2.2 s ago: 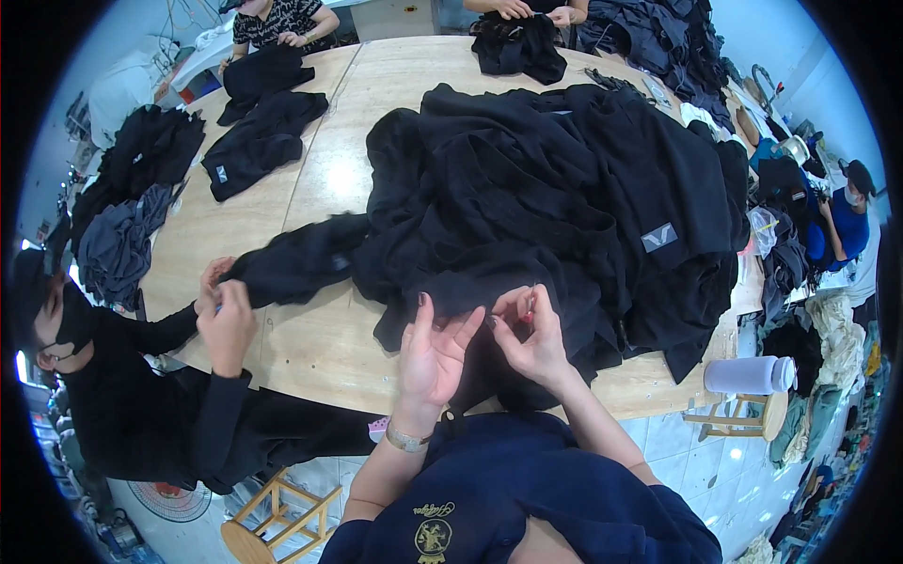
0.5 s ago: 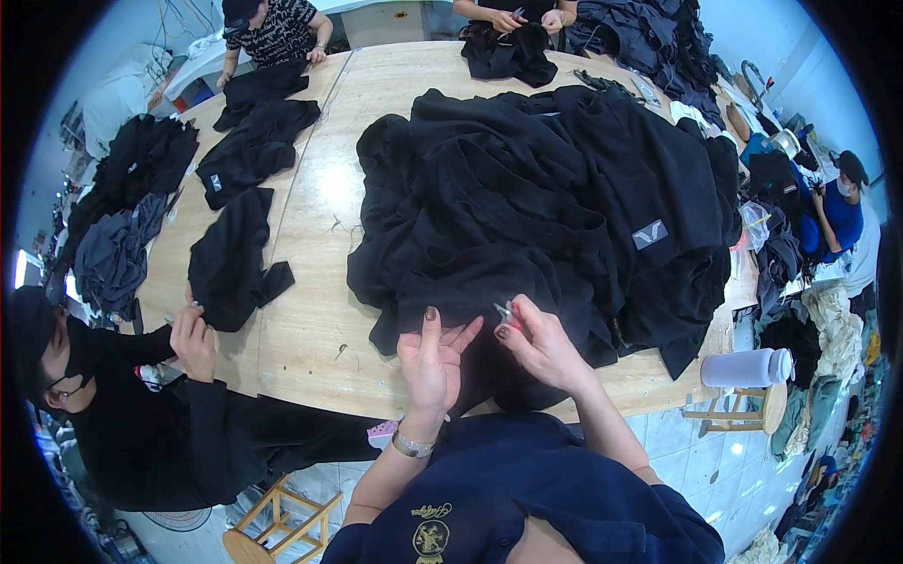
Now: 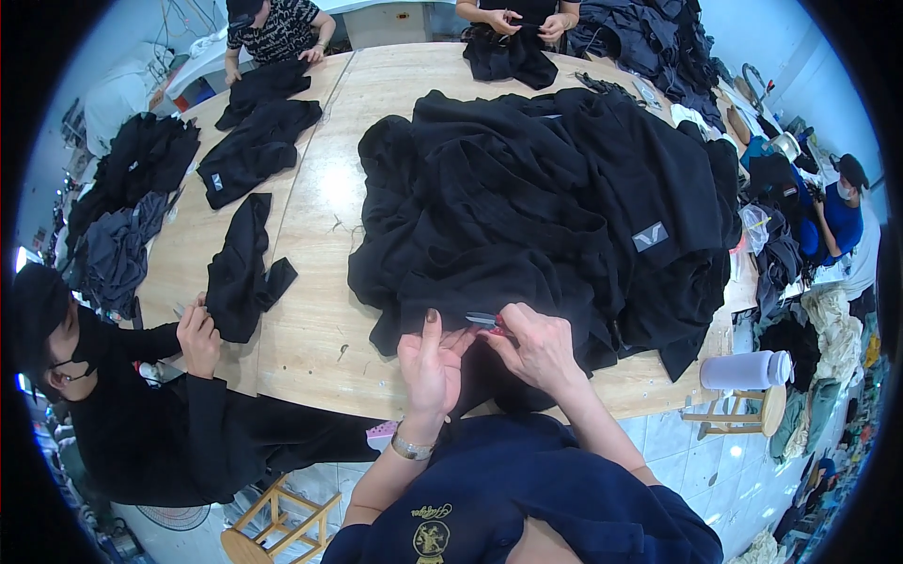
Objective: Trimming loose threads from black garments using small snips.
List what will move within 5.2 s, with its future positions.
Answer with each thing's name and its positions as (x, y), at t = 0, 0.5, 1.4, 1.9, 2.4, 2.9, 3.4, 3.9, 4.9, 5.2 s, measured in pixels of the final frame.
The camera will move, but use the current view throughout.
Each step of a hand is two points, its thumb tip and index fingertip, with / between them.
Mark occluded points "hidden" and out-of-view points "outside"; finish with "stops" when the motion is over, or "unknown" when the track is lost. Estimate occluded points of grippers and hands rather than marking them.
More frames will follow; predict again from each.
red-handled thread snips: (488, 321) (488, 322) (485, 323) (492, 320) (505, 312) (496, 315) (526, 280) (528, 272) (533, 291) (504, 316)
black garment: (473, 310) (473, 310) (472, 311) (473, 311) (474, 312) (472, 312) (478, 316) (478, 326) stops
left hand: (428, 314)/(451, 315) (430, 315)/(453, 313) (439, 318)/(454, 312) (433, 317)/(453, 308) (430, 317)/(454, 308) (432, 319)/(449, 310) (445, 329)/(434, 307) (444, 320)/(455, 304) (432, 299)/(439, 308) (439, 303)/(442, 309)
right hand: (487, 336)/(510, 329) (487, 335)/(509, 330) (487, 334)/(508, 329) (492, 332)/(514, 329) (496, 323)/(518, 324) (489, 328)/(508, 326) (499, 306)/(513, 292) (495, 306)/(516, 291) (516, 310)/(538, 304) (500, 335)/(525, 319)

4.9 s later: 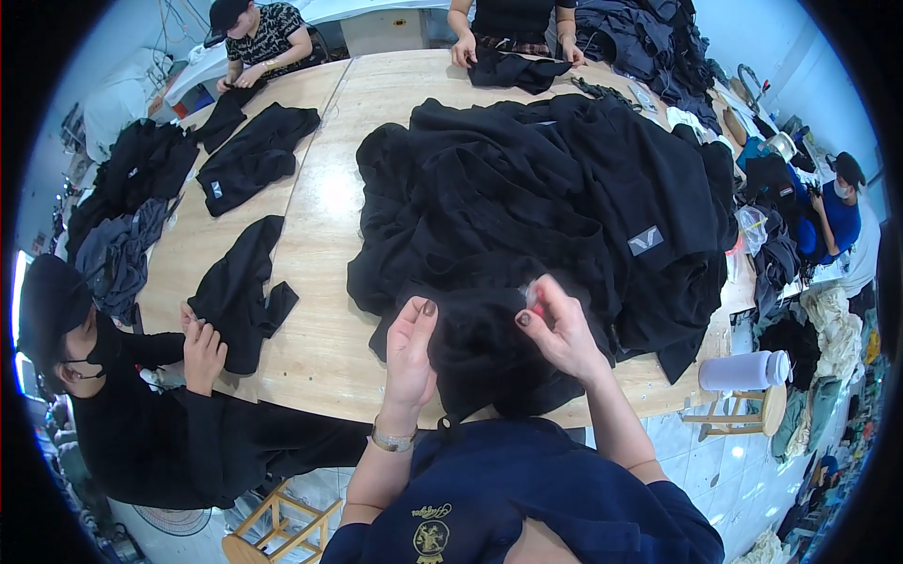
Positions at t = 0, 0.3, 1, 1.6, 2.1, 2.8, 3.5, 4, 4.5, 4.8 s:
red-handled thread snips: (531, 296) (502, 322) (522, 297) (498, 322) (535, 289) (549, 294) (554, 311) (562, 310) (576, 314) (536, 329)
black garment: (476, 331) (474, 336) (476, 335) (477, 338) (483, 335) (464, 308) (480, 316) stops
left hand: (431, 305)/(437, 313) (437, 309)/(440, 315) (440, 309)/(442, 313) (436, 307)/(447, 311) (436, 309)/(442, 311) (468, 313)/(493, 288) (472, 316)/(478, 320) (476, 321)/(474, 318) (466, 317)/(467, 313) (466, 318)/(474, 316)
right hand: (513, 315)/(535, 309) (498, 340)/(523, 324) (496, 326)/(523, 307) (491, 338)/(517, 324) (516, 305)/(524, 304) (544, 302)/(526, 312) (537, 313)/(534, 305) (530, 305)/(529, 301) (541, 314)/(543, 313) (504, 321)/(511, 308)

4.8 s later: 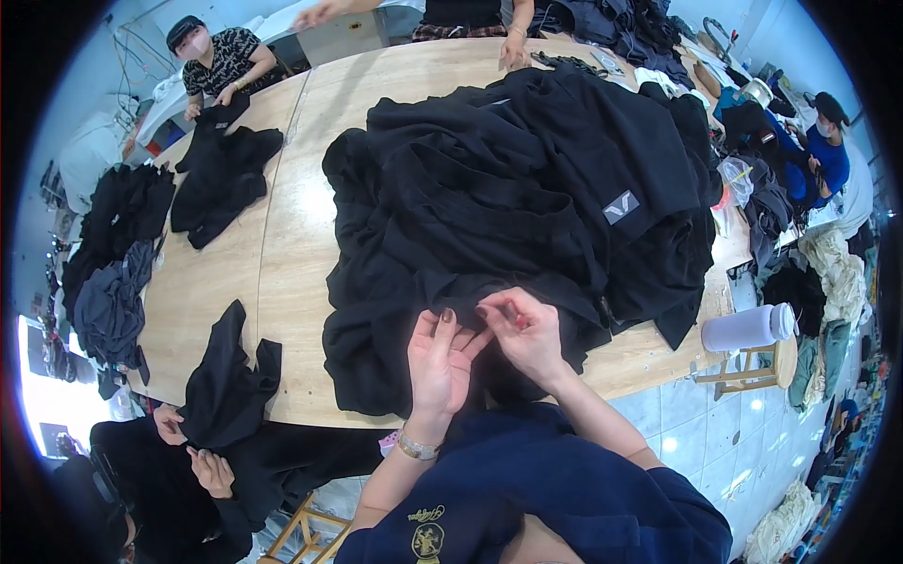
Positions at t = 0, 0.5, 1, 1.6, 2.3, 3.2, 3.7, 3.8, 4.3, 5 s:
red-handled thread snips: (516, 316) (534, 290) (484, 313) (499, 271) (462, 324) (522, 300) (500, 312) (487, 336) (479, 312) (443, 351)
black garment: (451, 310) (449, 320) (408, 350) (390, 343) (388, 334) (398, 343) stops
left hand: (443, 314)/(451, 311) (436, 330)/(445, 327) (365, 373)/(371, 378) (367, 367)/(363, 363) (430, 358)/(410, 350) (412, 355)/(436, 354) (376, 364)/(392, 361) (384, 363)/(406, 355) (400, 360)/(414, 359) (404, 362)/(422, 354)
right hand: (482, 311)/(487, 298) (506, 293)/(509, 290) (456, 327)/(469, 302) (472, 285)/(465, 283) (440, 359)/(441, 349) (488, 314)/(495, 316) (474, 328)/(475, 323) (450, 341)/(445, 328) (453, 328)/(456, 325) (441, 361)/(458, 350)

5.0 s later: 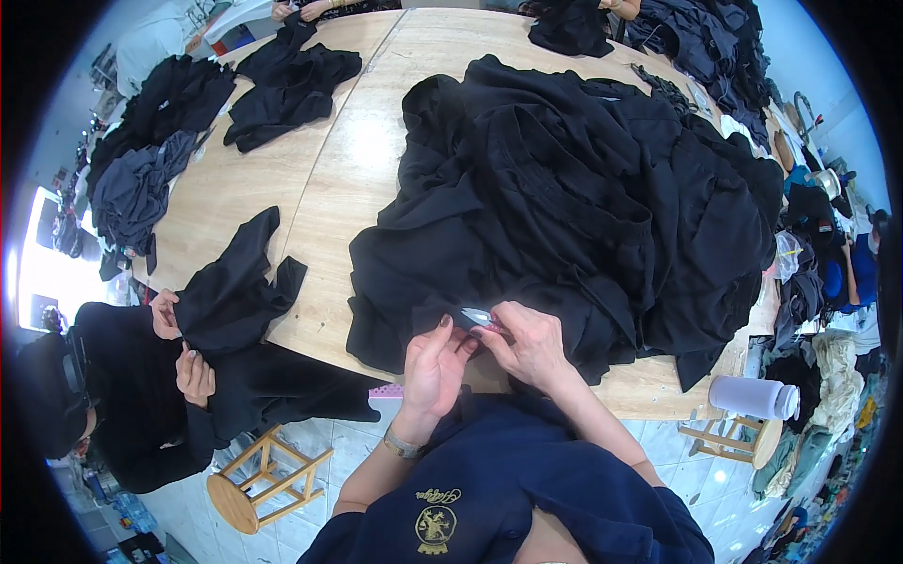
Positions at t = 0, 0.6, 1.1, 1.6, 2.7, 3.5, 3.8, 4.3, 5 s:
red-handled thread snips: (484, 320) (490, 317) (488, 318) (483, 322) (486, 322) (523, 274) (531, 273) (528, 299) (500, 314)
black garment: (440, 293) (441, 293) (440, 293) (440, 293) (442, 292) (457, 309) stops
left hand: (443, 320)/(464, 317) (443, 320)/(465, 317) (445, 321)/(466, 319) (448, 323)/(468, 321) (436, 318)/(457, 320) (439, 296)/(451, 304) (435, 291)/(455, 296) (443, 297)/(456, 298) (444, 294)/(457, 296)
right hand: (479, 330)/(498, 324) (482, 329)/(499, 323) (481, 330)/(501, 327) (478, 335)/(500, 327) (458, 335)/(472, 291) (505, 287)/(496, 294) (519, 276)/(514, 281) (494, 297)/(498, 286) (498, 329)/(517, 308)

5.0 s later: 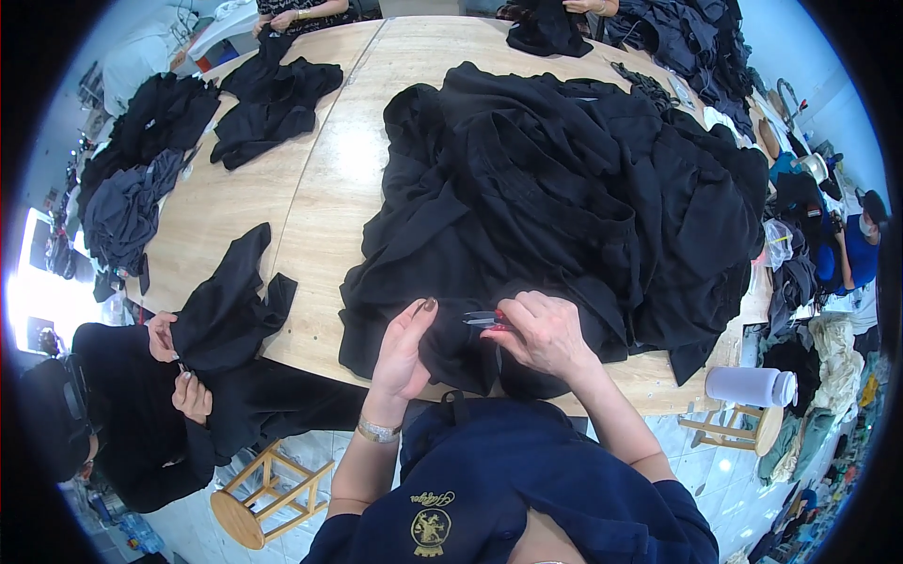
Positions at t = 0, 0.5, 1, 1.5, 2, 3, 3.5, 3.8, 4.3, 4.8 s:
red-handled thread snips: (488, 320) (491, 316) (484, 325) (525, 312) (495, 315) (527, 267) (499, 310) stops
right hand: (487, 334)/(505, 313) (488, 332)/(505, 315) (476, 324)/(469, 304) (513, 312)/(517, 309) (484, 332)/(503, 320) (502, 277)/(503, 281) (491, 324)/(508, 317) stops

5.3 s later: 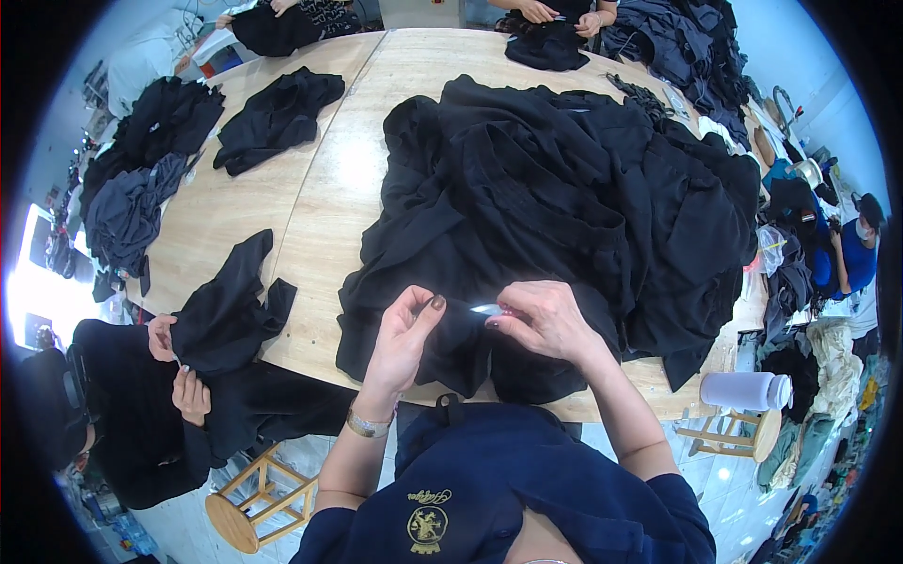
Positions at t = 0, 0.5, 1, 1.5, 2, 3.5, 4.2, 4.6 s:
red-handled thread snips: (495, 310) (486, 318) (515, 282) (511, 270) (521, 266) (474, 303) (580, 265) (594, 208)
black garment: (454, 317) (448, 316) (449, 314) (431, 316) (437, 313) (403, 323) (435, 311) (404, 289)
left hand: (442, 301)/(439, 305) (428, 298)/(434, 301) (428, 295)/(434, 299) outside unknown
right hand: (488, 330)/(509, 314) (478, 331)/(499, 315) (502, 291)/(513, 295) (491, 281)/(509, 279) (507, 280)/(514, 275) (471, 314)/(481, 306) (549, 285)/(564, 276) (548, 226)/(574, 222)

